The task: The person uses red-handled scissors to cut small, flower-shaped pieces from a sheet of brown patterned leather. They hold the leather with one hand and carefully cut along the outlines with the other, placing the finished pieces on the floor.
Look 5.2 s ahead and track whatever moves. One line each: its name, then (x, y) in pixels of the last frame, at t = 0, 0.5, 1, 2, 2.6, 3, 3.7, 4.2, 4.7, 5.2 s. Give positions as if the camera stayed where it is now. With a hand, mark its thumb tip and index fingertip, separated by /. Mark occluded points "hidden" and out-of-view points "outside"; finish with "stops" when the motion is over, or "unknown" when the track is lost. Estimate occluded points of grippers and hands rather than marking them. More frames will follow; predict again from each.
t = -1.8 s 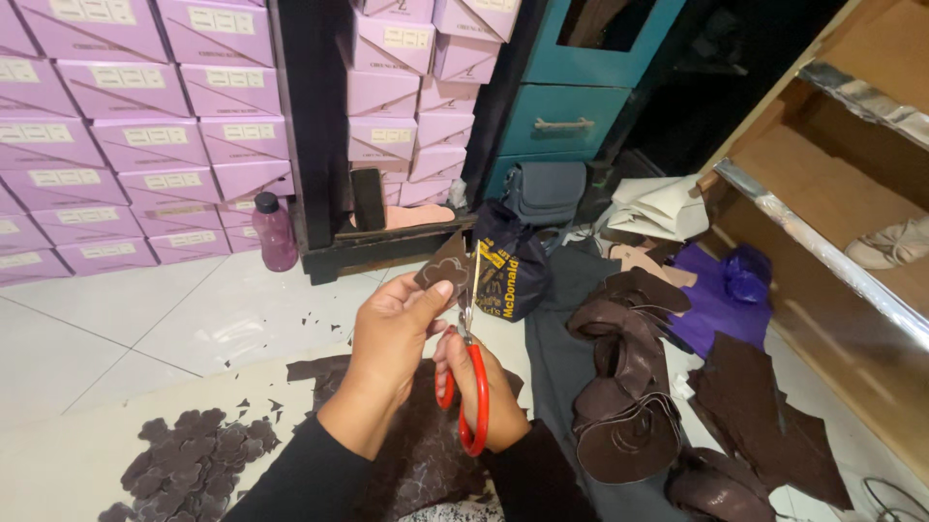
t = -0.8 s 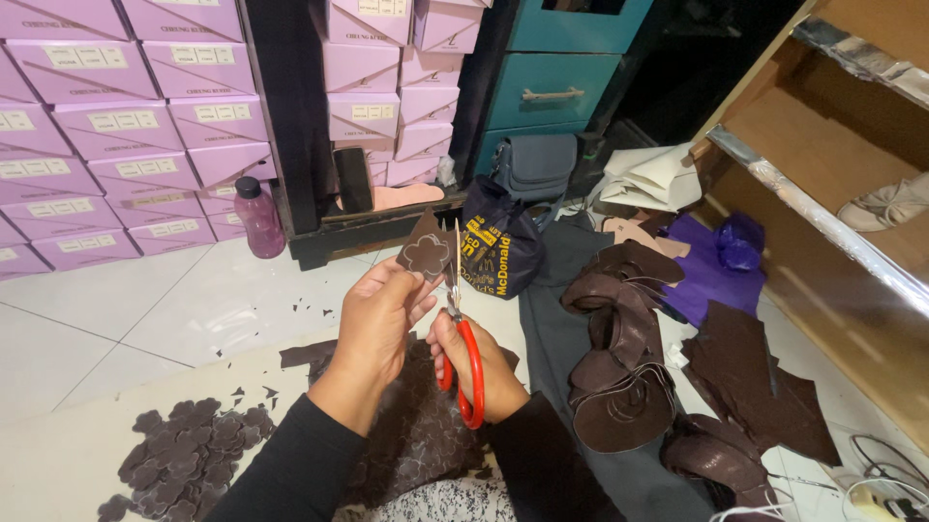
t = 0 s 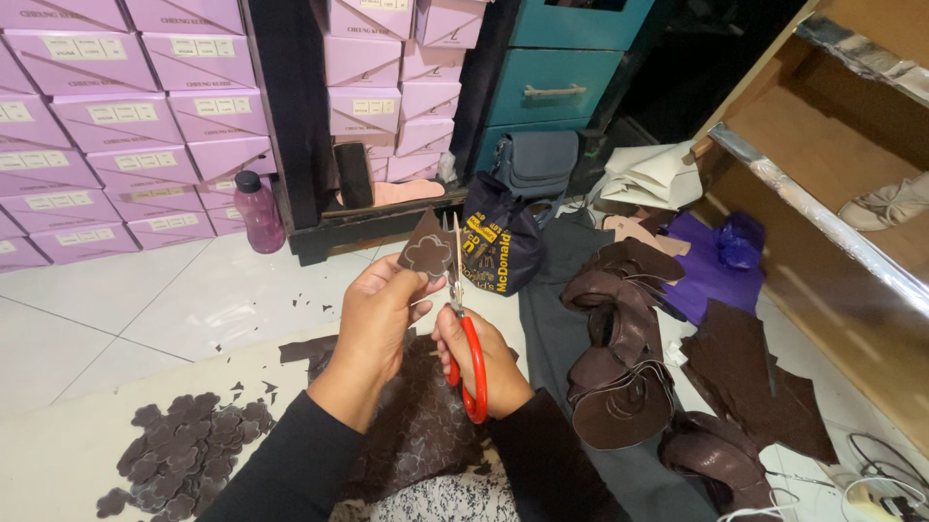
right hand: (444, 313)/(436, 339) (443, 322)/(435, 344) (440, 320)/(432, 343) (439, 322)/(440, 350) (442, 324)/(448, 356) (447, 328)/(442, 348) (448, 321)/(448, 353) (449, 321)/(450, 353) (447, 327)/(454, 360) (450, 326)/(448, 350)

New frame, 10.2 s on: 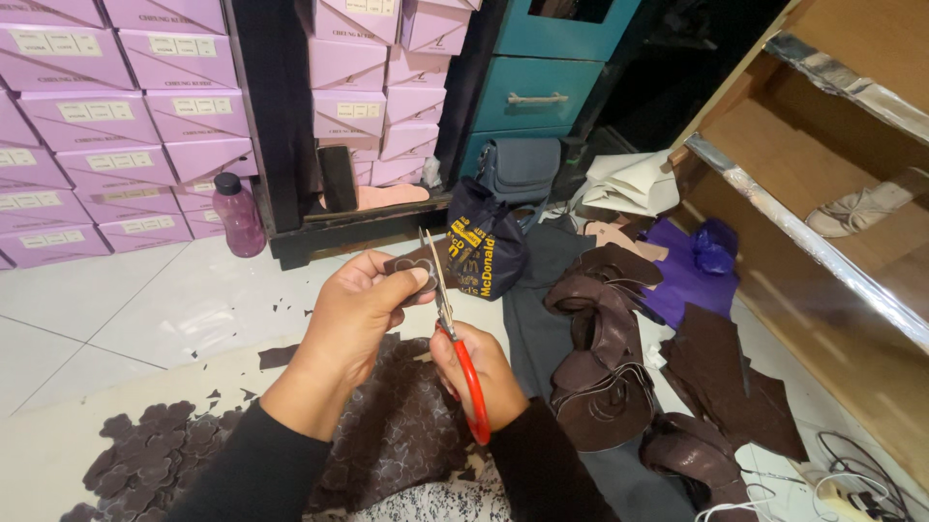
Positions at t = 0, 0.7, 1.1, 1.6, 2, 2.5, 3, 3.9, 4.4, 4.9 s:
small brown leather piece with flower outline: (414, 271) (411, 269) (417, 276) (407, 278) (399, 275) (408, 258) (410, 258) (408, 257) (419, 246) (414, 254)
left hand: (419, 274)/(408, 270) (413, 270)/(406, 268) (420, 274)/(411, 269) (411, 275)/(403, 268) (403, 273)/(399, 263) (414, 267)/(421, 272) (415, 270)/(419, 273) (412, 262)/(423, 255) (418, 264)/(426, 274) (413, 269)/(418, 278)

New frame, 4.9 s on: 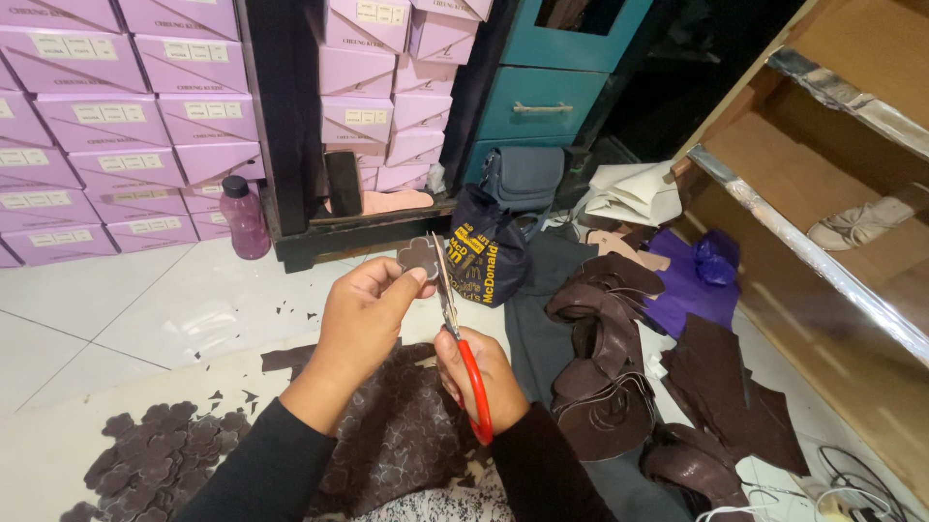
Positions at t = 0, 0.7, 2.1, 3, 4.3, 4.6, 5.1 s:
small brown leather piece with flower outline: (420, 260) (408, 258) (423, 276) (435, 278) (409, 276) (404, 276) (416, 272)
left hand: (418, 274)/(424, 283) (405, 266)/(412, 269) (430, 281)/(429, 276) (437, 282)/(437, 277) (422, 278)/(421, 282) stops

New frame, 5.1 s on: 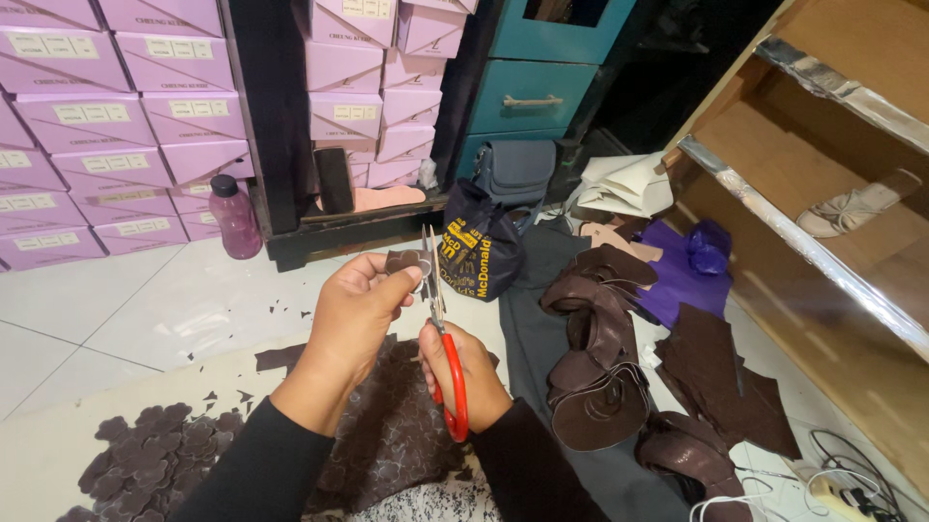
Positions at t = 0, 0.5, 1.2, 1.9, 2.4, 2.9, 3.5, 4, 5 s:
small brown leather piece with flower outline: (408, 268) (404, 265) (404, 259) (407, 254) (396, 254) (396, 253) (400, 261) (414, 275) (416, 269)
left hand: (415, 273)/(410, 269) (409, 269)/(405, 267) (408, 263)/(407, 262) (409, 261)/(408, 260) (401, 258)/(394, 251) (400, 263)/(393, 255) (404, 266)/(400, 258) (416, 280)/(415, 276) (416, 267)/(411, 270)
right hand: (427, 328)/(425, 361) (427, 330)/(431, 366) (423, 331)/(421, 361) (429, 328)/(438, 366) (429, 334)/(435, 369) (426, 340)/(427, 367) (430, 337)/(436, 367) (441, 340)/(436, 370) (439, 328)/(447, 364)

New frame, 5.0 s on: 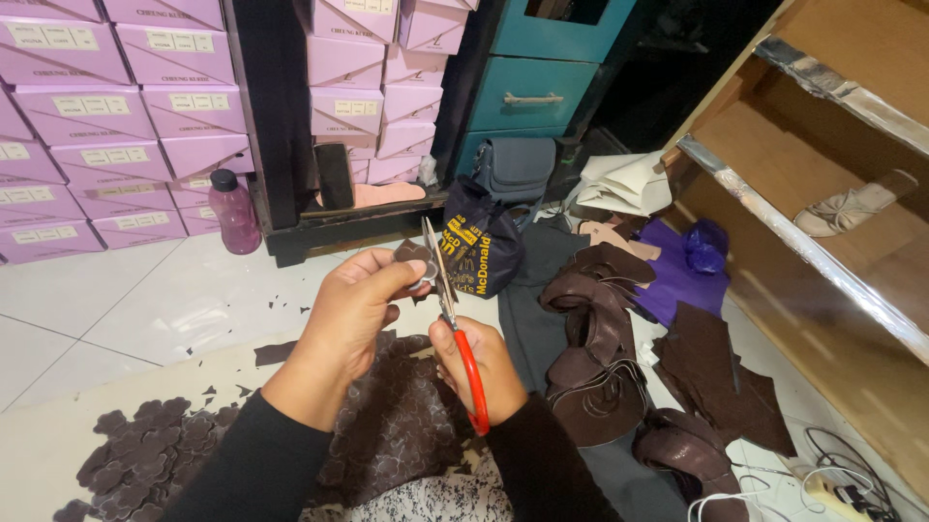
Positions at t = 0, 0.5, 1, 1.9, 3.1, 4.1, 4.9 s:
left hand: (416, 264)/(410, 267) (411, 268)/(414, 264) (413, 267)/(407, 284) (410, 265)/(406, 281) (410, 270)/(405, 265) (432, 276)/(420, 286) (418, 266)/(424, 269)
right hand: (438, 325)/(446, 360) (441, 332)/(431, 349) (425, 343)/(425, 353) (433, 337)/(438, 364) (429, 343)/(432, 360) (442, 325)/(435, 348) (439, 324)/(444, 358)

